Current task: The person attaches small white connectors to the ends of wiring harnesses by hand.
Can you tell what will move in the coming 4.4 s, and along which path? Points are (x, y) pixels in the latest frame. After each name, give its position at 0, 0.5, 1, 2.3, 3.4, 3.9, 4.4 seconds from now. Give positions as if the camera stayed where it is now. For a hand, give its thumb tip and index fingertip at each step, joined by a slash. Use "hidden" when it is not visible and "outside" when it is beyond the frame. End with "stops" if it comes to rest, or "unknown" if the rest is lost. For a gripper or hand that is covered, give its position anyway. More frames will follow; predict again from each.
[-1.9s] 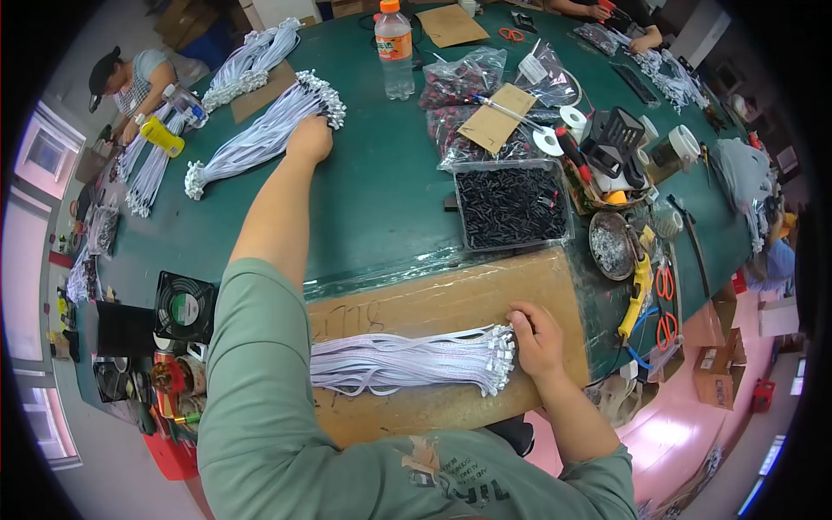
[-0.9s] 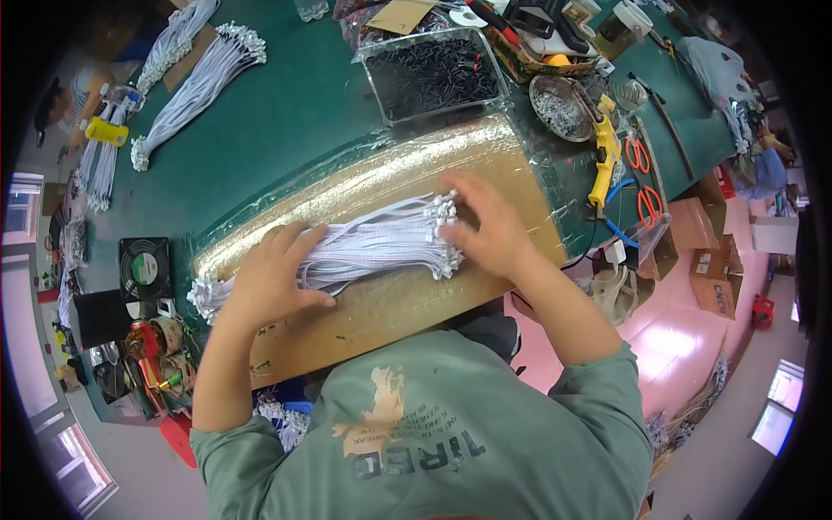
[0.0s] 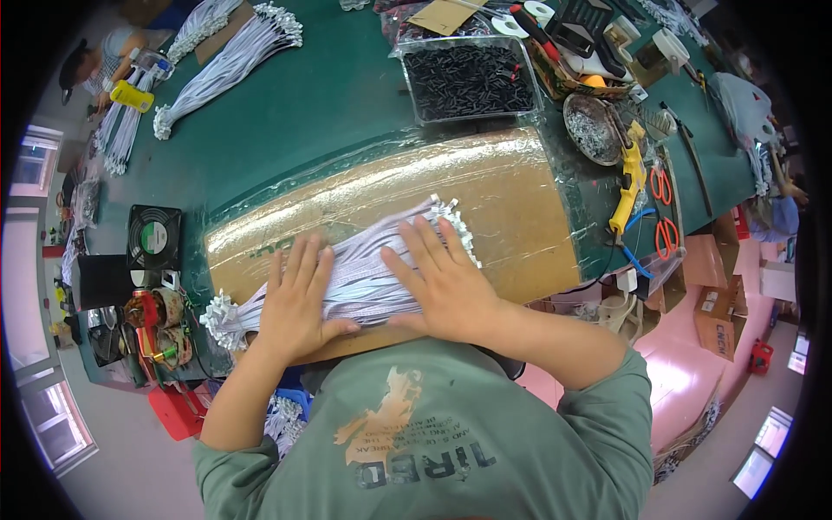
bundle of white ribbon cables: (354, 277) (340, 265) (330, 276) (322, 268) (342, 264) (347, 269) (347, 269)
white ribbon cable with connector: hidden hidden hidden hidden hidden (377, 147) (344, 155)
left hand: (357, 321)/(326, 247) (336, 289)/(308, 228) (347, 210)/(343, 203) (323, 258)/(317, 210) (361, 186)/(358, 175) (377, 159)/(376, 152) (345, 152)/(353, 150)
right hand: (395, 317)/(390, 249) (377, 300)/(367, 236) (413, 293)/(394, 247) (440, 224)/(415, 206) (403, 278)/(399, 233) (432, 83)/(435, 65) (445, 77)/(447, 73)

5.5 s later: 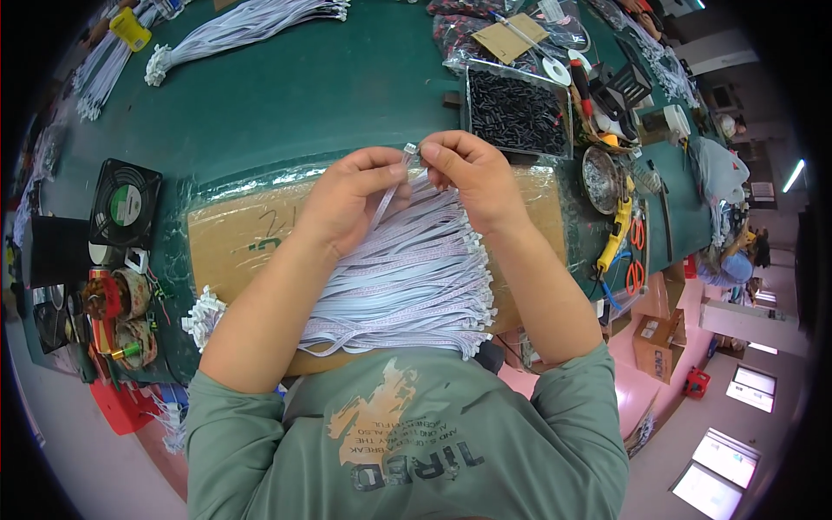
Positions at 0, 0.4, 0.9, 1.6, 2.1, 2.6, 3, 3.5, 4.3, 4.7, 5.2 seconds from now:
white ribbon cable with connector: (389, 195) (387, 196) (388, 197) (390, 200) (403, 181) (358, 193) (367, 189) hidden hidden hidden hidden
white ribbon cable with connector: hidden hidden hidden hidden hidden hidden hidden (399, 166) (395, 164) (382, 144) (387, 150)
left hand: (399, 164)/(402, 160) (395, 161)/(401, 159) (396, 164)/(403, 162) (409, 172)/(411, 163) (417, 186)/(411, 168) (385, 155)/(366, 134) (360, 146)/(341, 118) (395, 181)/(392, 162) (388, 181)/(394, 151) (394, 151)/(391, 145) (395, 158)/(393, 150)
right hand: (427, 147)/(422, 149) (418, 165)/(416, 164) (427, 142)/(426, 141) (423, 154)/(420, 152) (427, 168)/(422, 162) (439, 136)/(434, 121) (481, 111)/(486, 97) (483, 105)/(490, 103) (428, 140)/(426, 135) (438, 132)/(433, 128) (435, 142)/(431, 132)

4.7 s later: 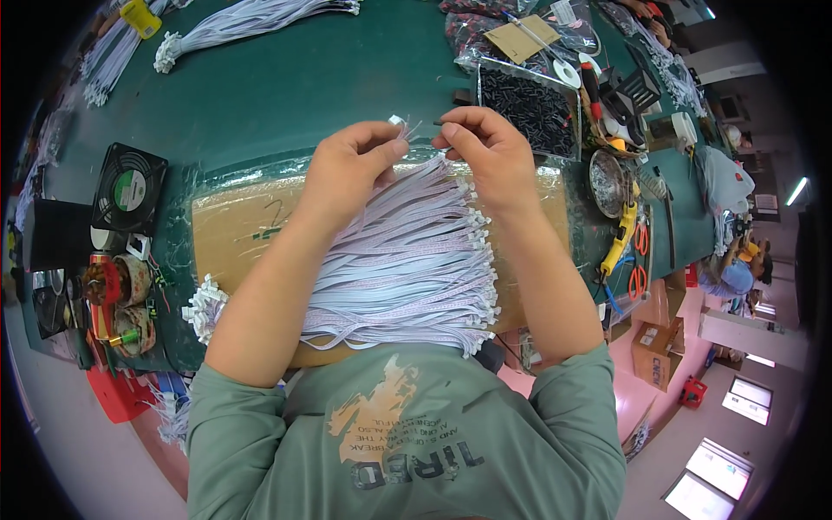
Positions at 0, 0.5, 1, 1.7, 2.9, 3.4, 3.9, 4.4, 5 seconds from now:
white ribbon cable with connector: (391, 138) (397, 144) (399, 148) (399, 144) (405, 145) (403, 145) (400, 144) (400, 144) (345, 140)
left hand: (404, 145)/(400, 139) (404, 152)/(402, 144) (405, 152)/(402, 144) (407, 151)/(404, 141) (411, 156)/(407, 141) (408, 155)/(403, 140) (406, 152)/(398, 136) (405, 155)/(397, 137) (398, 177)/(400, 165)
right hand: (449, 127)/(444, 123) (446, 137)/(442, 127) (445, 132)/(443, 132) (433, 131)/(425, 130) (424, 138)/(417, 129) (420, 141)/(418, 141) (418, 132)/(413, 117) (418, 140)/(409, 118) (465, 92)/(474, 79)

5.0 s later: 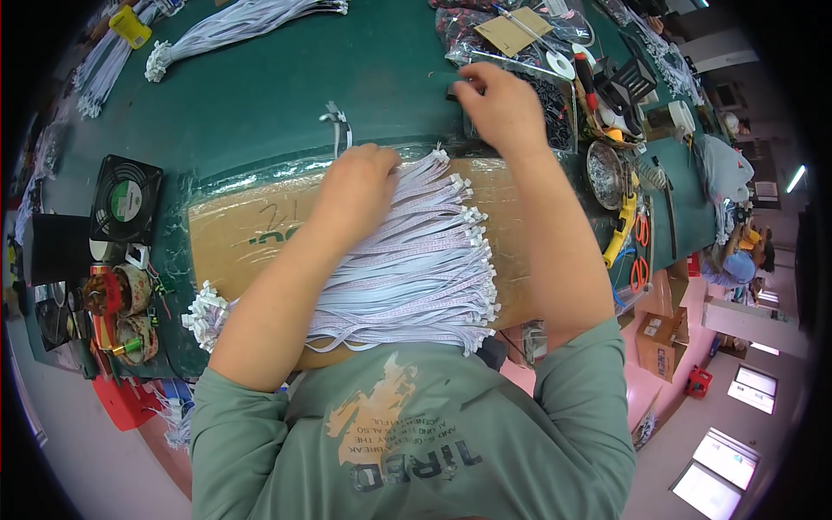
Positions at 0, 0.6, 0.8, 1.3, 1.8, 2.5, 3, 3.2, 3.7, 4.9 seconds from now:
white ribbon cable with connector: hidden (397, 155) (386, 141) (401, 149) (407, 156) (406, 155) (406, 155) (406, 155) (405, 152) (412, 156)
left hand: (392, 176)/(393, 164) (381, 171)/(390, 151) (384, 152)/(390, 131) (400, 152)/(405, 144) (402, 155)/(404, 150) (399, 151)/(402, 147) (399, 152)/(402, 149) (400, 152)/(402, 148) (400, 149)/(402, 145) (405, 161)/(410, 153)
right hand: (457, 87)/(465, 74) (489, 104)/(494, 94) (491, 102)/(497, 98) (448, 123)/(443, 119) (426, 125)/(423, 125) (433, 122)/(426, 124) (429, 123)/(422, 126) (430, 121)/(425, 125) (423, 133)/(423, 135) (457, 137)/(461, 135)

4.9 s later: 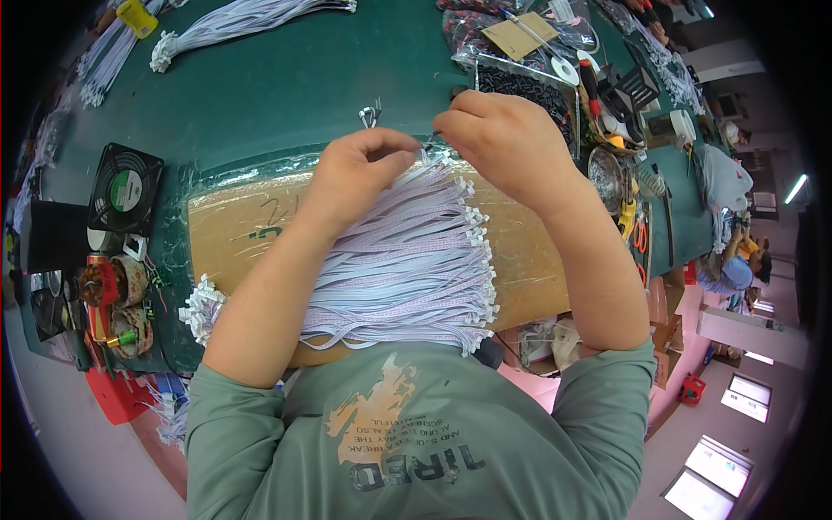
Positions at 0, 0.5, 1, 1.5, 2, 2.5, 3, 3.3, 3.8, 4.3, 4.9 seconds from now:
white ribbon cable with connector: (417, 155) (417, 155) (417, 154) (406, 140) (405, 141) (405, 141) (398, 141) hidden hidden hidden hidden
white ribbon cable with connector: hidden hidden hidden hidden hidden hidden hidden (408, 166) (410, 147) (416, 147) (399, 185)
left hand: (409, 159)/(415, 152) (409, 161)/(413, 153) (412, 157)/(413, 150) (403, 144)/(401, 134) (404, 144)/(400, 134) (402, 146)/(398, 134) (412, 172)/(412, 156) (397, 179)/(398, 167) (395, 167)/(402, 149) (408, 155)/(409, 149) (413, 156)/(411, 150)
right hand: (463, 138)/(467, 136) (464, 140)/(463, 138) (448, 141)/(435, 116) (434, 129)/(427, 107) (422, 130)/(424, 95) (421, 136)/(411, 111) (441, 108)/(442, 85) (488, 109)/(496, 94) (504, 105)/(504, 96) (449, 138)/(441, 117) (427, 157)/(425, 146)

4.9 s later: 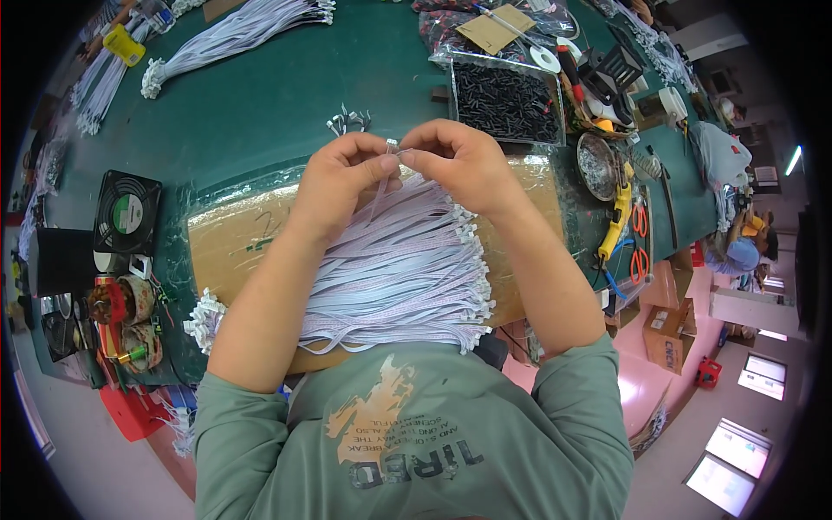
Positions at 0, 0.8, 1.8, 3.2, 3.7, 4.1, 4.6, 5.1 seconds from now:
white ribbon cable with connector: (382, 188) (381, 185) (381, 182) (386, 185) (384, 187) (389, 179) (401, 160) (382, 149)
right hand: (407, 159)/(405, 149) (464, 99)/(468, 90) (444, 100)/(442, 89) (412, 120)/(393, 100) (407, 126)/(390, 103) (414, 137)/(407, 108) (418, 141)/(412, 113) (405, 149)/(401, 112)

